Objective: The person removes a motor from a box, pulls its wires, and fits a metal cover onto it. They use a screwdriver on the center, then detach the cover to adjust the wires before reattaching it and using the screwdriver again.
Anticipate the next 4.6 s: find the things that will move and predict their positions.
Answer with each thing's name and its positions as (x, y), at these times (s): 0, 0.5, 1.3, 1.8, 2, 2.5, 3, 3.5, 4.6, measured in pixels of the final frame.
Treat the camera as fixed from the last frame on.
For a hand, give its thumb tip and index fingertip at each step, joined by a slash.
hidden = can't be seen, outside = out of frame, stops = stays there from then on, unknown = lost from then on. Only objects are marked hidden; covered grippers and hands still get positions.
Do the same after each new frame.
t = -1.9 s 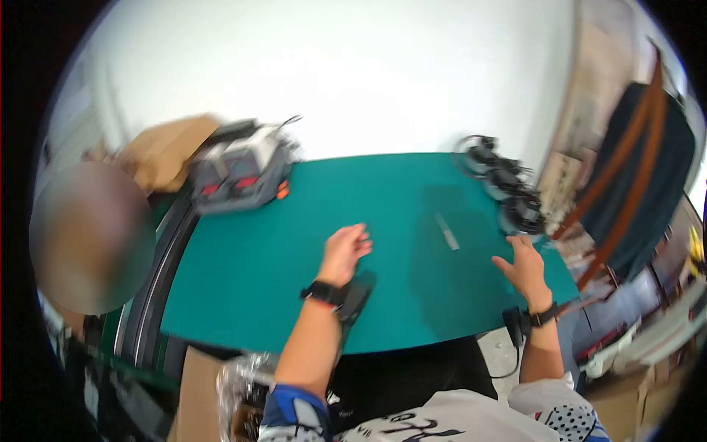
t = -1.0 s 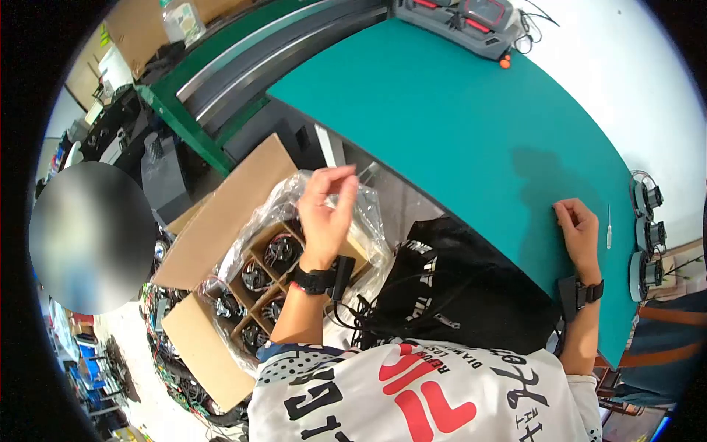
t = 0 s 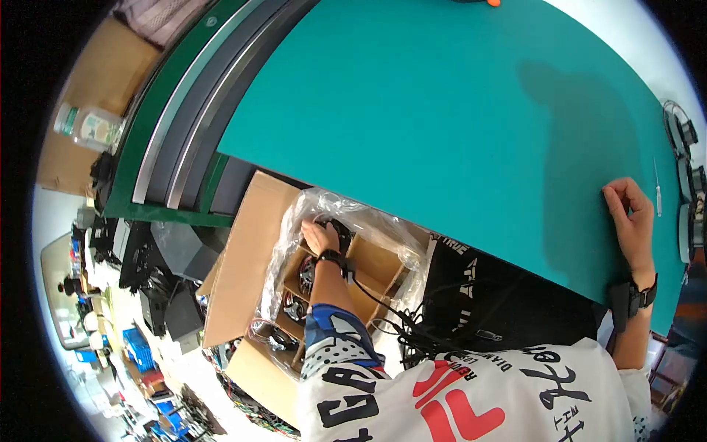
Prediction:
black motor with silver metal cover and wires: (335, 233) (335, 235) (342, 288) (334, 253) (610, 196) (639, 158) (631, 152) (615, 135) (625, 149)
left hand: (329, 224)/(311, 218) (339, 233)/(318, 220) (340, 287)/(322, 265) (282, 325)/(207, 215) (627, 205)/(590, 88) (655, 147)/(636, 108) (654, 111)/(633, 92) (592, 111)/(578, 94) (581, 118)/(584, 97)
right hand: (610, 190)/(611, 195) (608, 186)/(611, 193) (609, 200)/(611, 195) (616, 209)/(619, 205) (615, 211)/(615, 202) (643, 178)/(637, 160) (640, 178)/(637, 160) (644, 172)/(637, 153) (646, 200)/(636, 208)

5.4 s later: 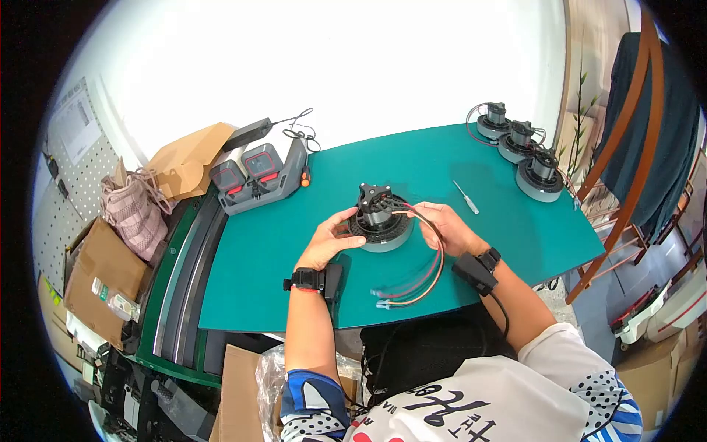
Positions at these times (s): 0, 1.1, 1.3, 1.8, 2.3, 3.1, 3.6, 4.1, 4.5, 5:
black motor with silver metal cover and wires: (380, 219) (381, 216) (377, 217) (370, 214) (367, 214) (386, 212) (386, 211) (376, 212) (374, 210) (376, 202)
left hand: (364, 238)/(357, 210) (383, 253)/(350, 201) (374, 247)/(347, 197) (370, 245)/(341, 199) (356, 237)/(340, 206) (402, 210)/(394, 209) (400, 213)/(389, 212) (362, 199)/(353, 183) (379, 225)/(359, 192) (377, 201)/(366, 186)
right hand: (419, 203)/(411, 217) (419, 200)/(409, 227) (421, 204)/(410, 227) (407, 220)/(402, 233) (414, 221)/(400, 219) (415, 225)/(399, 215) (477, 172)/(462, 179) (449, 189)/(441, 187) (437, 201)/(428, 204) (435, 202)/(426, 205)

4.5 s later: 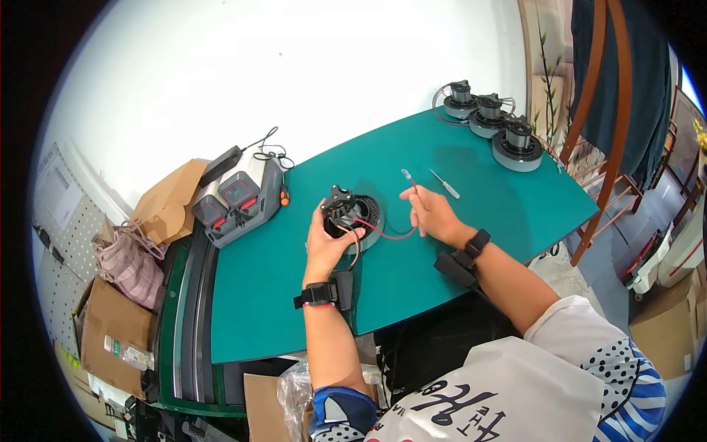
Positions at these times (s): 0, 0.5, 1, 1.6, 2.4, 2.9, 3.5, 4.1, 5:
black motor with silver metal cover and wires: (351, 217) (352, 208) (347, 206) (345, 204) stops
left hand: (359, 231)/(334, 201) (353, 207)/(340, 194) (326, 213)/(317, 210) (363, 242)/(361, 241) (360, 247)/(356, 239) (378, 265)/(380, 254) (344, 232)/(345, 225) (286, 215)/(298, 207) (294, 229)/(324, 224)
right hand: (412, 195)/(404, 199) (410, 196)/(403, 201) (399, 220)/(396, 215) (361, 237)/(369, 235) (388, 210)/(380, 210) (388, 213)/(380, 214) (385, 228)/(376, 220) (381, 217)/(374, 217) (378, 246)/(375, 233)

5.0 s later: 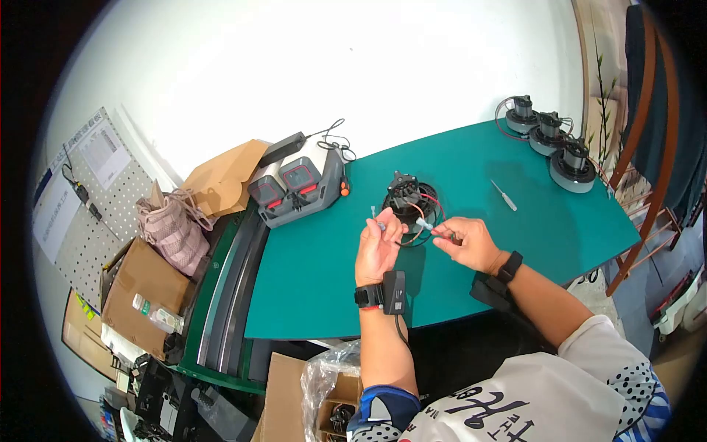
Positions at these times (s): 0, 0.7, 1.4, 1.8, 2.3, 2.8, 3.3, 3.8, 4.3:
left hand: (363, 218)/(392, 217) (376, 217)/(385, 206) (373, 215)/(373, 216) (359, 211)/(369, 208) (373, 215)/(382, 215) (358, 215)/(375, 208) (378, 220)/(400, 222) (416, 228)/(422, 211) (411, 218)/(421, 209)
right hand: (438, 245)/(437, 233) (433, 245)/(431, 252) (435, 269)/(429, 258) (446, 221)/(441, 228) (437, 232)/(435, 237) (430, 252)/(431, 247) (431, 257)/(428, 234) (430, 255)/(436, 248) (428, 256)/(435, 247)

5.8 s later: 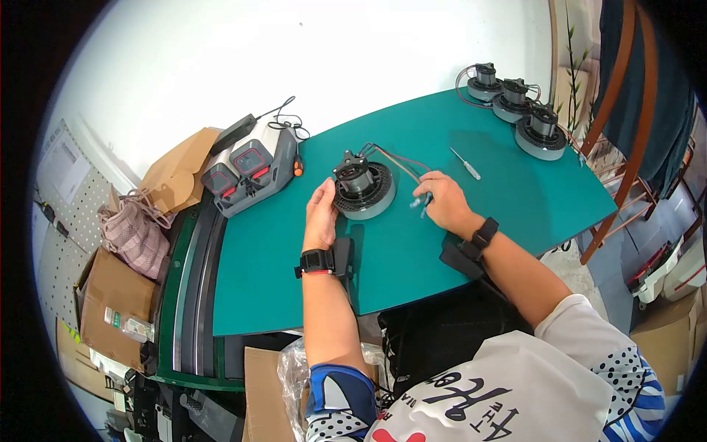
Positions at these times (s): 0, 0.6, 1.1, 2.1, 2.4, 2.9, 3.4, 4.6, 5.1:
black motor with silver metal cover and wires: (361, 186) (362, 190) (368, 188) (377, 179) (376, 176) (376, 175) (376, 183) (383, 182) (383, 179)
left hand: (328, 181)/(336, 179) (335, 191)/(335, 189) (330, 191)/(330, 185) (344, 187)/(350, 179) (345, 189)/(348, 182) (341, 185)/(349, 184) (343, 183)/(342, 183) (352, 193)/(353, 184) (355, 189)/(361, 184)
right hand: (430, 199)/(419, 192) (383, 208)/(384, 178) (396, 214)/(395, 182) (398, 211)/(403, 173) (400, 201)/(405, 171) (400, 195)/(404, 169) (400, 189)/(404, 172) (404, 183)/(413, 167) (407, 180)/(415, 165)

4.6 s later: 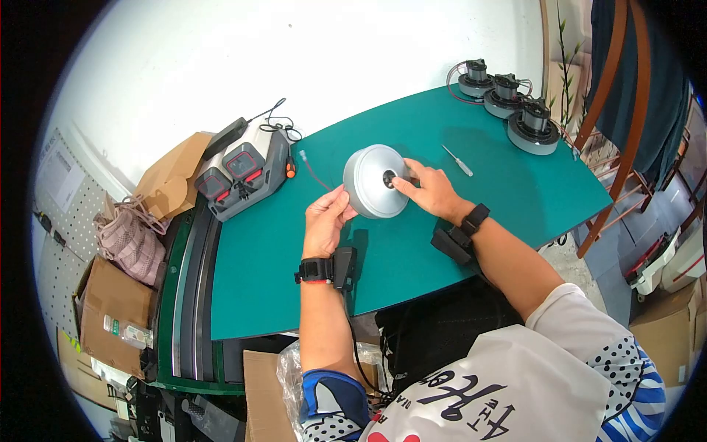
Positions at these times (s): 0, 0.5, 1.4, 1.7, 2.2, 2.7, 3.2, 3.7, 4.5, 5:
left hand: (343, 194)/(345, 185) (346, 190)/(352, 184) (365, 198)/(351, 171) (354, 197)/(343, 175) (350, 195)/(352, 197) (342, 180)/(345, 177) (370, 194)/(351, 169) (365, 193)/(353, 171) stops
right hand: (395, 182)/(404, 165) (397, 179)/(406, 164) (399, 178)/(401, 162) (397, 185)/(404, 161) (394, 196)/(400, 158) (398, 190)/(402, 170) (397, 197)/(401, 166) (391, 207)/(391, 161) (393, 200)/(392, 164) (391, 195)/(392, 164)

